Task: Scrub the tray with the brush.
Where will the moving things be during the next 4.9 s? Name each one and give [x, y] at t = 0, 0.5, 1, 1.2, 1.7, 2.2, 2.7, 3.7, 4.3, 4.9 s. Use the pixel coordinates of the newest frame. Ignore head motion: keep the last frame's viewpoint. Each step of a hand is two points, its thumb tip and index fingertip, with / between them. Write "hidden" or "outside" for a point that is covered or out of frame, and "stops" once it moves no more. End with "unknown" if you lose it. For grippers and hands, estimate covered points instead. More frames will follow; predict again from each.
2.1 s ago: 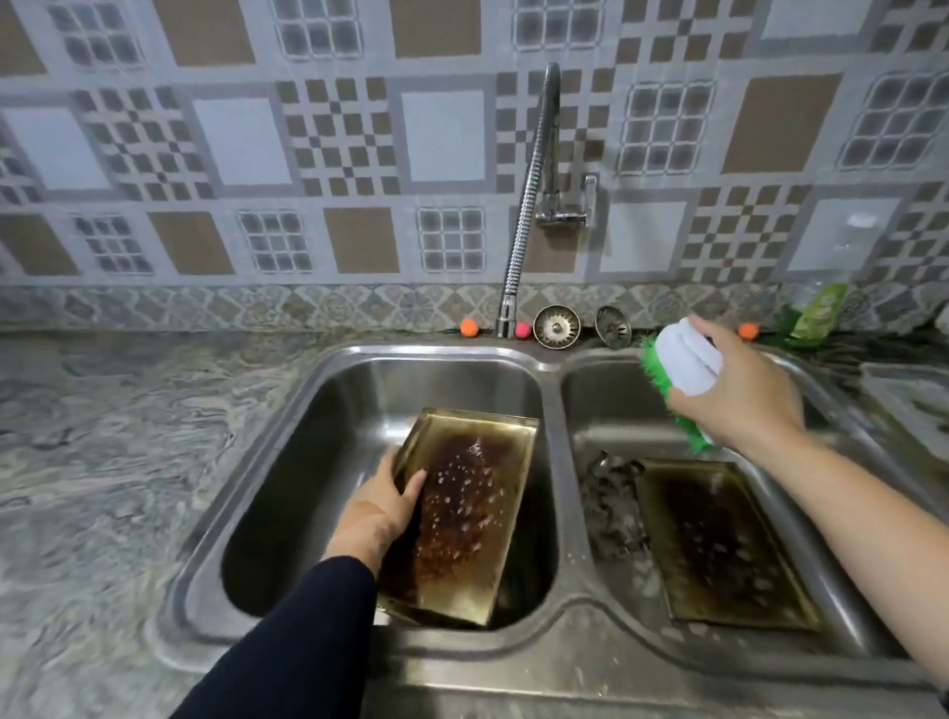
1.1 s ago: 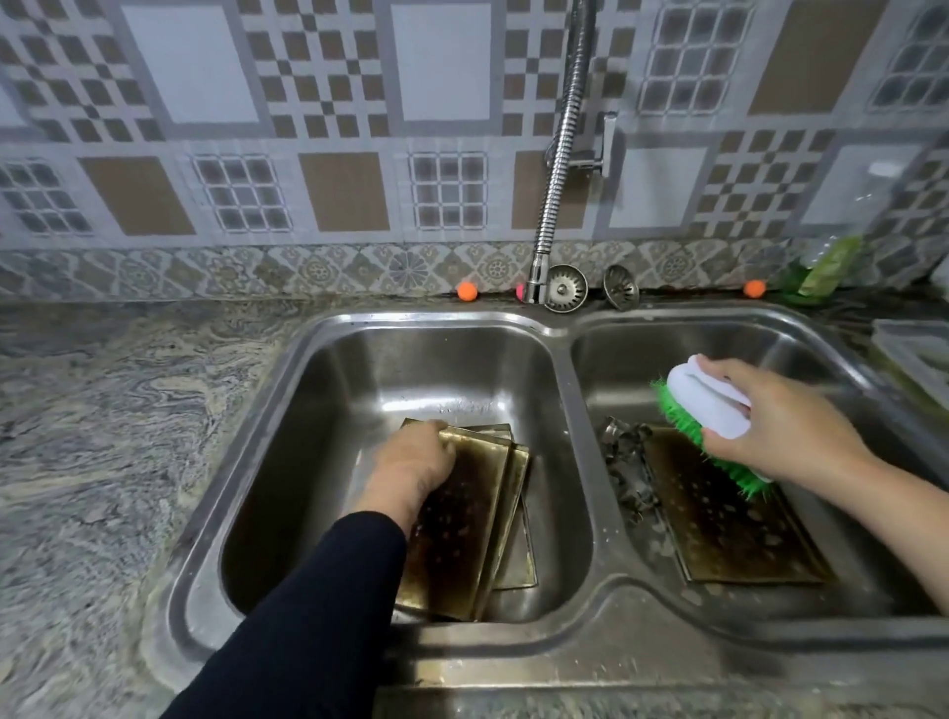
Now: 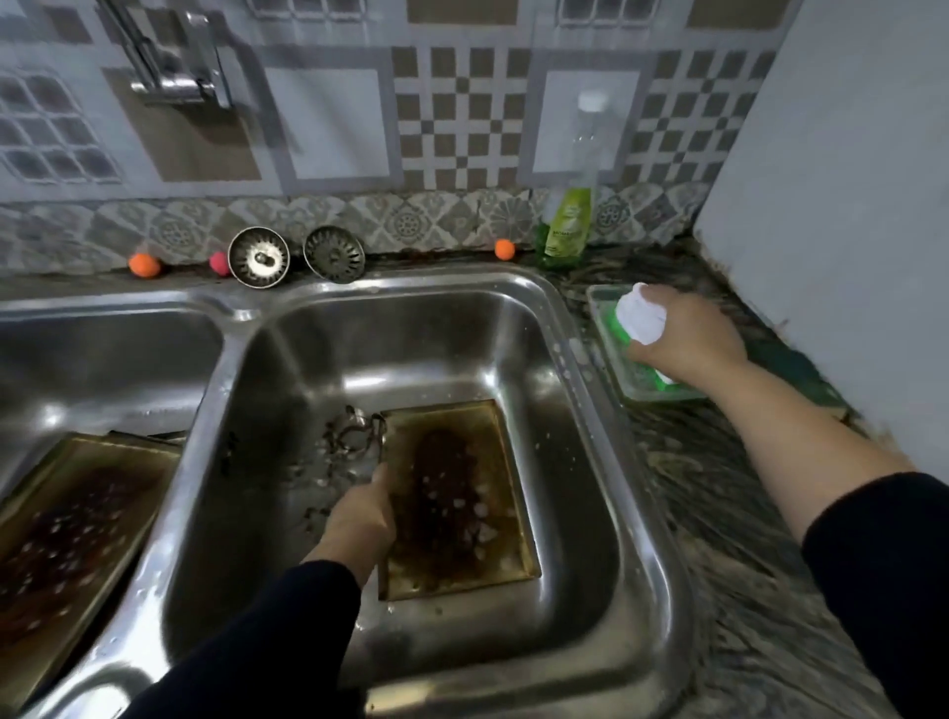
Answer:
white scrub brush with green bristles: [641, 326] [596, 289] [423, 408] [397, 396] [378, 383] [313, 393] [249, 409] [466, 224] [545, 180] [334, 351]
stained metal baking tray: [452, 497] [445, 491] [375, 422] [326, 369] [288, 333] [320, 321] [290, 319] [369, 389] [385, 388] [371, 255]
left hand: [391, 506]/[394, 485] [385, 468]/[362, 418] [303, 406]/[285, 352] [245, 357]/[211, 290] [208, 314]/[168, 244] [238, 319]/[193, 243] [206, 337]/[155, 245] [332, 421]/[337, 309] [284, 326]/[260, 267] [268, 215]/[231, 143]
right hand: [625, 344]/[640, 282] [579, 307]/[595, 228] [411, 417]/[435, 340] [381, 415]/[410, 326] [362, 399]/[384, 307] [305, 419]/[316, 318] [238, 436]/[237, 326] [356, 238]/[405, 169] [505, 180]/[590, 120] [316, 392]/[322, 254]

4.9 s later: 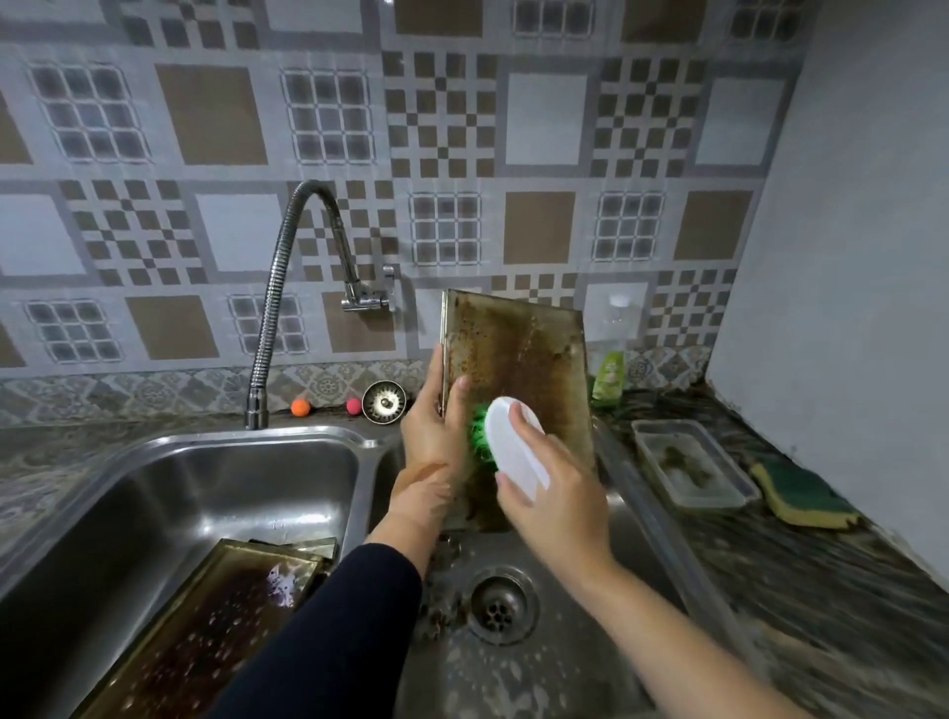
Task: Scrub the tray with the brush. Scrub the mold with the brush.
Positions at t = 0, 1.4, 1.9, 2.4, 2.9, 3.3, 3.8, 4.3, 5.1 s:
white scrub brush with green bristles: [512, 448] [415, 339] [398, 447] [398, 523] [485, 543] [678, 427] [682, 448] [518, 499] [492, 506]
stained metal baking tray: [516, 397] [371, 481] [227, 612] [236, 641] [198, 640] stops
rounded metal cookie mold: hidden hidden hidden hidden hidden hidden [422, 576] [472, 507] [459, 494]
left hand: [463, 377]/[444, 341] [339, 452]/[313, 423] [180, 582]/[161, 548] [191, 609]/[174, 565] [359, 505]/[367, 489] [468, 605]/[454, 561] [460, 609]/[449, 591] [495, 513]/[490, 494] [452, 476]/[468, 488]
right hand: [494, 474]/[513, 397] [414, 352]/[435, 321] [383, 466]/[391, 388] [412, 551]/[391, 467] [480, 566]/[468, 495] [667, 433]/[656, 386] [671, 459]/[663, 415] [519, 514]/[499, 451] [487, 522]/[498, 449]

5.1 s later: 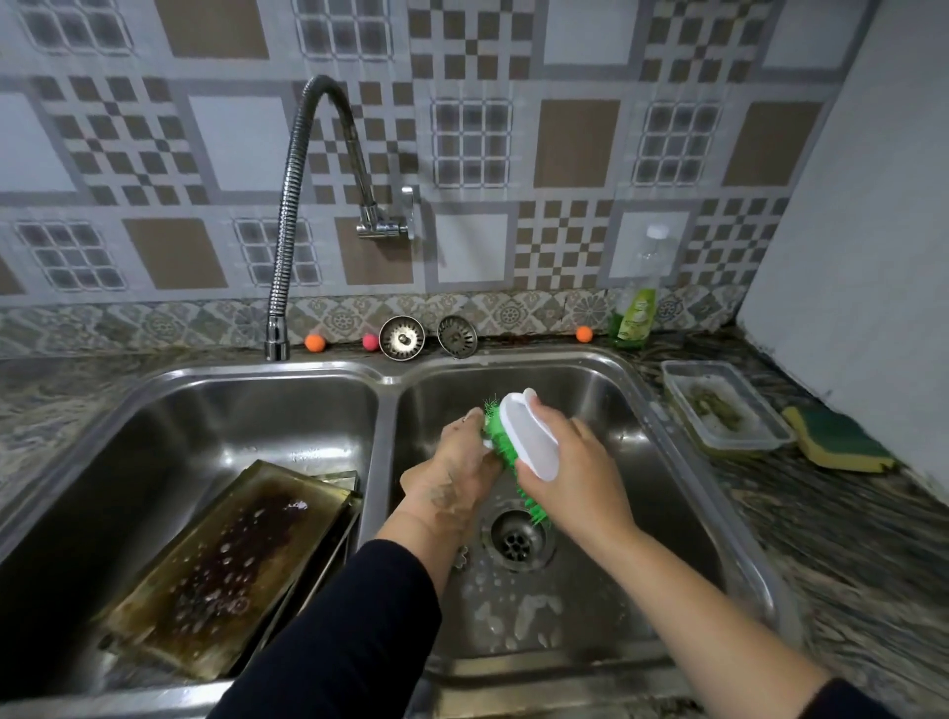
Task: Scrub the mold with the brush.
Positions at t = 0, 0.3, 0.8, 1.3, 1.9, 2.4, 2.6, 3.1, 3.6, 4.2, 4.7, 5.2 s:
white scrub brush with green bristles: [525, 443] [531, 441] [524, 413] [480, 417] [499, 445] [632, 403] [727, 377] [710, 373] [535, 433] [523, 406] [509, 422] [465, 412]
rounded metal cookie mold: [486, 431] [486, 424] [480, 419] [341, 466] [269, 514] [276, 544] stops
flower-shaped metal cookie mold: [460, 557] [460, 557] [460, 557] [460, 557] [460, 557] [460, 557] [465, 541] [480, 496] [498, 440] [483, 431] [470, 410] [435, 422]
left hand: [479, 413]/[495, 425] [482, 408]/[498, 396] [477, 404]/[488, 387] [355, 474]/[343, 444] [315, 517]/[314, 496] [465, 493]/[468, 492] [474, 530]/[467, 525] [466, 543]/[459, 532] [510, 449]/[508, 428] [488, 437]/[492, 415] [474, 415]/[483, 397] [445, 431]/[451, 408]
right hand: [520, 459]/[532, 386] [527, 457]/[531, 384] [524, 434]/[518, 365] [480, 438]/[470, 375] [498, 471]/[489, 409] [624, 420]/[609, 369] [710, 387]/[708, 347] [700, 381]/[695, 341] [528, 444]/[525, 388] [513, 412]/[518, 351] [500, 435]/[498, 374] [467, 431]/[454, 372]

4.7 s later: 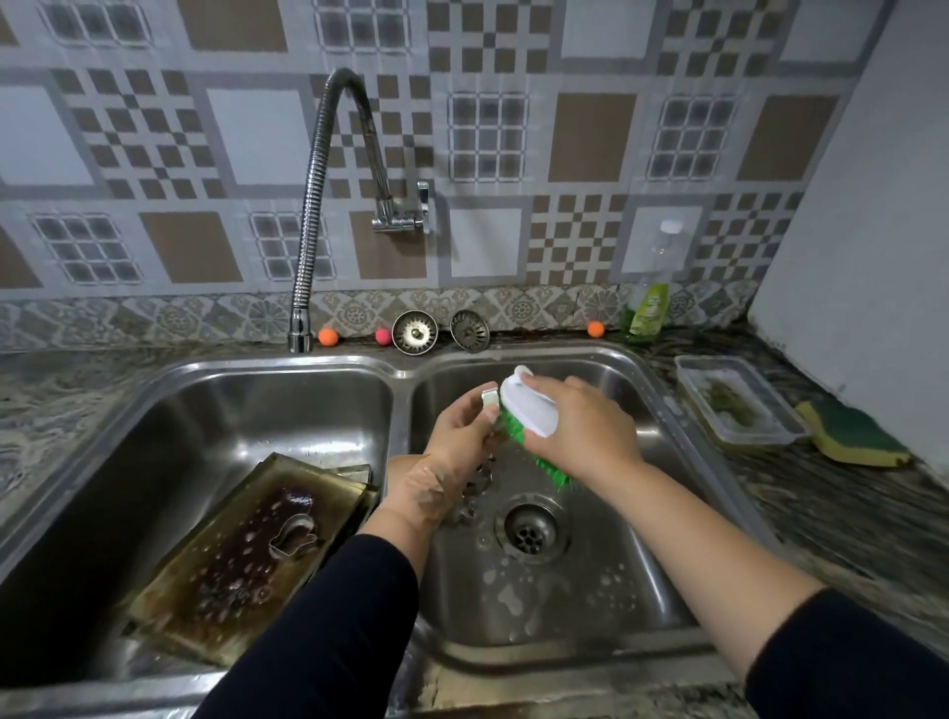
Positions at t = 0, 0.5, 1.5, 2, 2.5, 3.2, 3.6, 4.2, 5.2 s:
white scrub brush with green bristles: [529, 415] [485, 405] [505, 434] [689, 394] [739, 386] [579, 395] [504, 393] [488, 417] [478, 435]
flower-shaped metal cookie mold: [489, 403] [456, 415] [301, 522] [235, 568] stops
gingerbread-man metal cookie mold: [466, 508] [466, 508] [466, 508] [466, 508] [479, 480] [501, 432] [478, 420] [453, 412] hidden
left hand: [493, 408]/[501, 390] [464, 423]/[470, 401] [304, 509]/[299, 479] [462, 461]/[460, 452] [485, 506]/[458, 480] [519, 440]/[504, 415] [493, 426]/[489, 398] [458, 409]/[476, 391] [297, 549]/[306, 521]
right hand: [521, 427]/[518, 367] [487, 423]/[473, 366] [496, 452]/[492, 402] [669, 409]/[668, 366] [722, 388]/[725, 353] [572, 409]/[562, 361] [496, 405]/[490, 350] [484, 430]/[474, 371] [478, 455]/[467, 397]

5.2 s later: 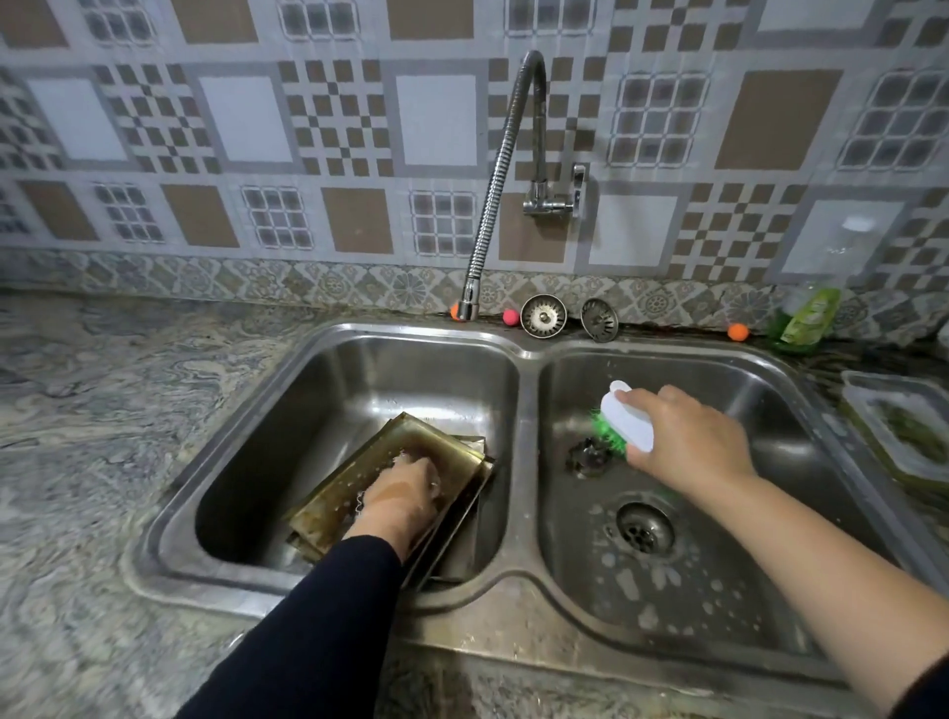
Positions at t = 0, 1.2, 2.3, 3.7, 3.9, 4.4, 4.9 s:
white scrub brush with green bristles: [624, 421] [942, 386] [865, 375] [688, 424] [677, 421] [673, 435] [631, 443]
scalloped metal cookie mold: hidden [605, 441] hidden [639, 457] [612, 431] [621, 419] [543, 434]
left hand: [433, 499]/[438, 476] [605, 453]/[606, 443] [619, 442]/[630, 440] [661, 475]/[650, 430] [645, 443]/[626, 418] [630, 401]/[640, 420] [561, 434]/[541, 429]
right hand: [623, 441]/[615, 382] [924, 395]/[932, 342] [851, 389]/[857, 338] [677, 436]/[681, 383] [672, 431]/[674, 374] [659, 448]/[659, 390] [640, 464]/[620, 410]

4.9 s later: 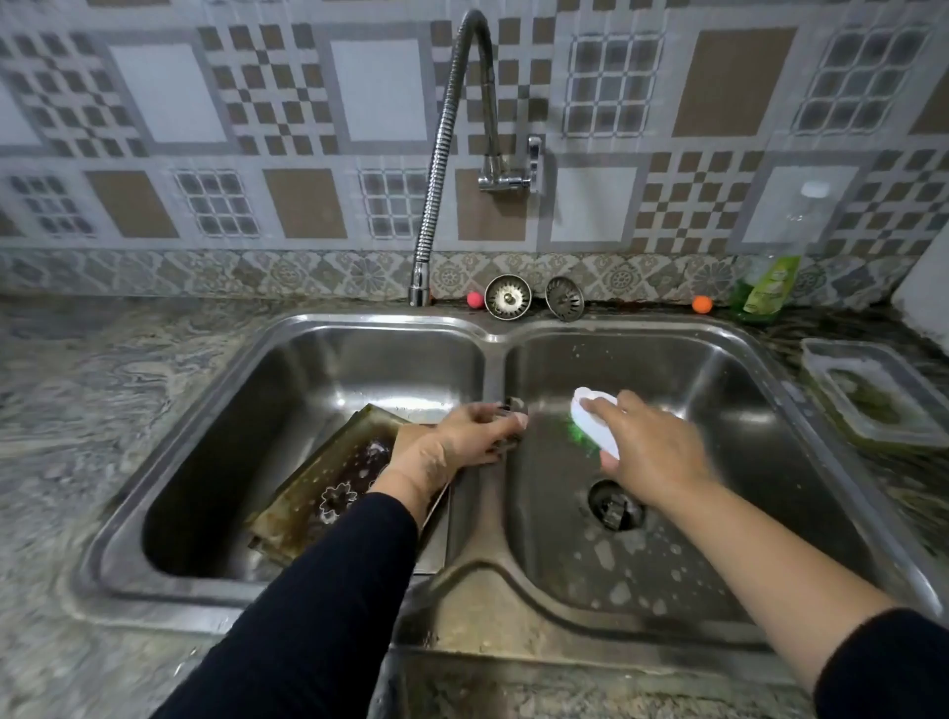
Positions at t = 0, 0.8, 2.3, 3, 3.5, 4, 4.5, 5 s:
white scrub brush with green bristles: [595, 424] [631, 452] [879, 343] [661, 420] [665, 409] [641, 391] [656, 415] [652, 427]
scalloped metal cookie mold: [509, 420] hidden [367, 482] stops
small metal cookie mold: [614, 510] [614, 510] [616, 480] [606, 407] [607, 405] [606, 414] [604, 386] [602, 399]
left hand: [524, 419]/[507, 415] [422, 445]/[411, 424] [617, 476]/[609, 485] [606, 427]/[601, 409] [611, 398]/[587, 381] [612, 403]/[614, 370] [608, 381]/[616, 365] [609, 391]/[603, 376]
right hand: [603, 445]/[583, 392] [622, 473]/[609, 414] [867, 358]/[875, 303] [658, 434]/[658, 379] [659, 424]/[661, 364] [643, 414]/[640, 348] [648, 428]/[655, 365] [653, 450]/[651, 378]

